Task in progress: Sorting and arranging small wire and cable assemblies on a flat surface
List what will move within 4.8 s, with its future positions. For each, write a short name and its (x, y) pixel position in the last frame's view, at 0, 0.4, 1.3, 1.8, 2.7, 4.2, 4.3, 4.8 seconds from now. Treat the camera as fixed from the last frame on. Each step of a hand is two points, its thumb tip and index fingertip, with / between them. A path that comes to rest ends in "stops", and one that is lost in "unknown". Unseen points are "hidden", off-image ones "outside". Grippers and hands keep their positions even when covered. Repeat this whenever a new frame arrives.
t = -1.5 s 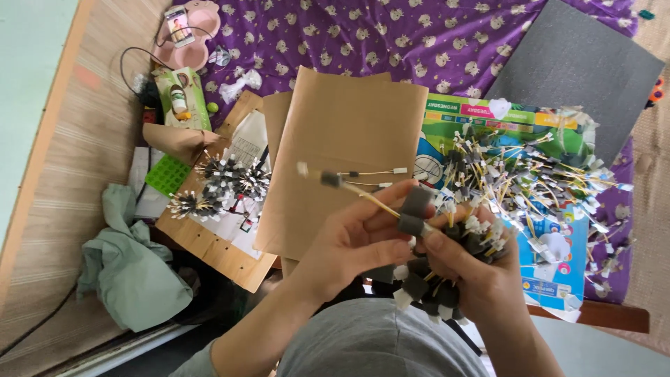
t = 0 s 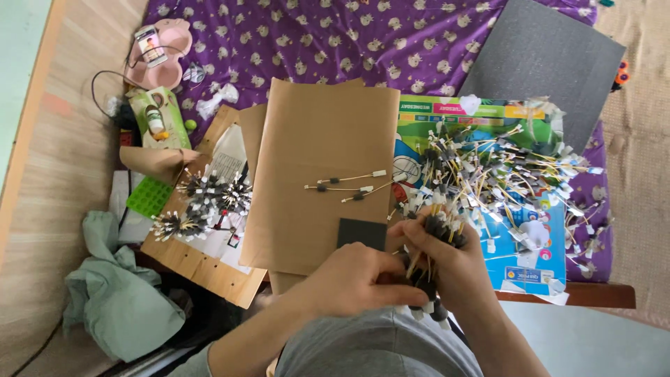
bundle of foam-wrapped wire assemblies: (432, 254) (456, 251) (437, 266) (419, 278) (411, 270) (449, 258) (447, 254) (445, 262)
yellow wire with white connectors: (368, 192) (378, 187) (383, 228) (396, 204) (374, 207) (375, 203) (378, 192) (364, 228)
dark foam strip: hidden hidden hidden hidden (319, 221) (406, 242) (405, 235) (405, 219)
left hand: (421, 290)/(385, 296) (368, 198)/(366, 195) (370, 223)/(375, 220) (387, 234)/(388, 221) (338, 199)/(343, 194) (391, 226)/(396, 227) (397, 233)/(404, 232) (398, 206)/(410, 197)
right hand: (408, 225)/(417, 223) (449, 216)/(449, 209) (414, 254)/(413, 251) (404, 241)/(396, 239) (396, 239)/(394, 236) (435, 228)/(437, 225) (432, 229)/(443, 227) (427, 239)/(429, 232)

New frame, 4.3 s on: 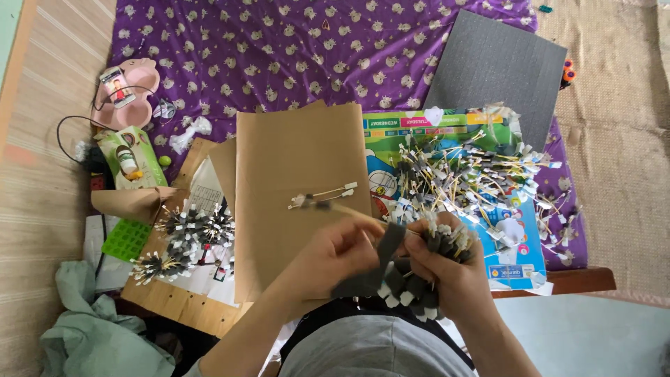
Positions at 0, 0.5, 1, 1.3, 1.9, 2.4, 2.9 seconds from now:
bundle of foam-wrapped wire assemblies: (427, 265) (426, 273) (438, 259) (434, 262) (433, 260) (425, 256) (391, 229)
yellow wire with white connectors: (353, 214) (344, 252) (360, 213) (365, 207) (354, 218) (372, 201) hidden
dark foam strip: (385, 251) (384, 235) (401, 226) (405, 222) (396, 222) hidden hidden
left hand: (377, 250)/(384, 248) (376, 223)/(386, 213) (395, 246)/(404, 232) (390, 237)/(404, 232) (393, 245)/(396, 196) (391, 241)/(386, 239) (390, 252)/(395, 226)
right hand: (410, 242)/(420, 239) (407, 253)/(408, 245) (419, 232)/(427, 232) (424, 231)/(427, 226) (412, 237)/(422, 236) (409, 224)/(406, 229) (376, 213)/(375, 195)

